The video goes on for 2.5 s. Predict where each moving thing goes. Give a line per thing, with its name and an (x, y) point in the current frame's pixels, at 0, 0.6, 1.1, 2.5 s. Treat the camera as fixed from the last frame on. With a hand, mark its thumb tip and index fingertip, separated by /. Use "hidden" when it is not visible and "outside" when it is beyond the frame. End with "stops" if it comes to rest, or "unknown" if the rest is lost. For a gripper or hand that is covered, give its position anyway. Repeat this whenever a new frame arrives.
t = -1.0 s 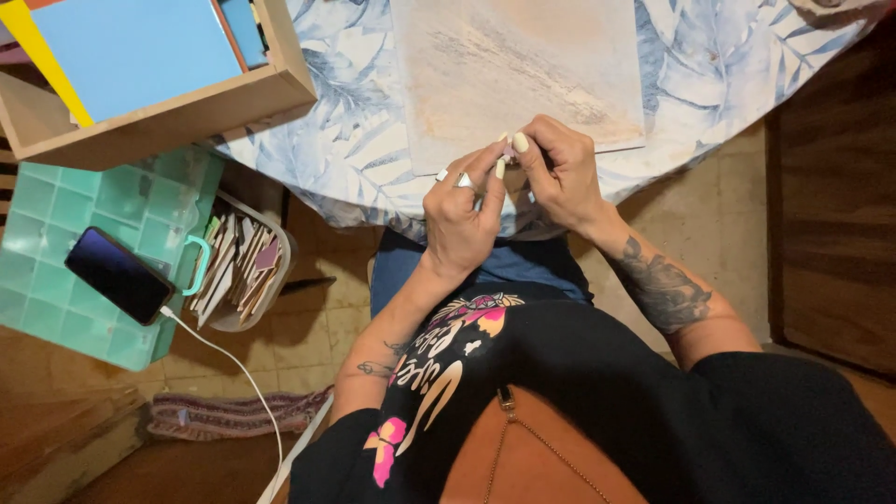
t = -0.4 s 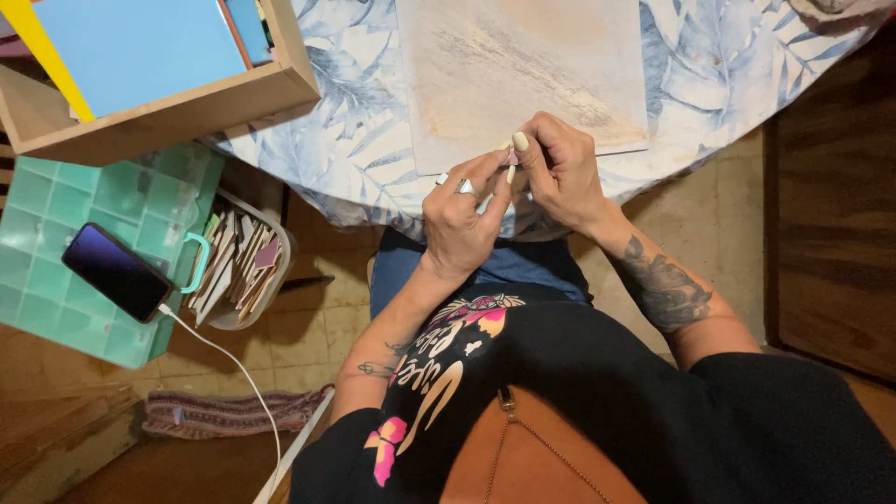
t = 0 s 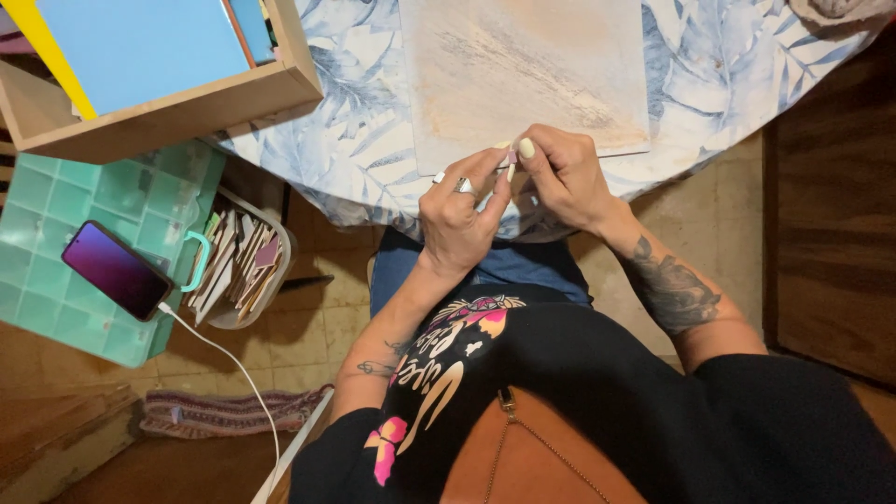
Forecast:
left hand: (505, 173)/(502, 152) (509, 175)/(506, 155) (524, 223)/(499, 166) (524, 222)/(495, 165)
right hand: (521, 140)/(520, 168) (516, 151)/(519, 171) (519, 154)/(529, 146) (446, 134)/(471, 134)

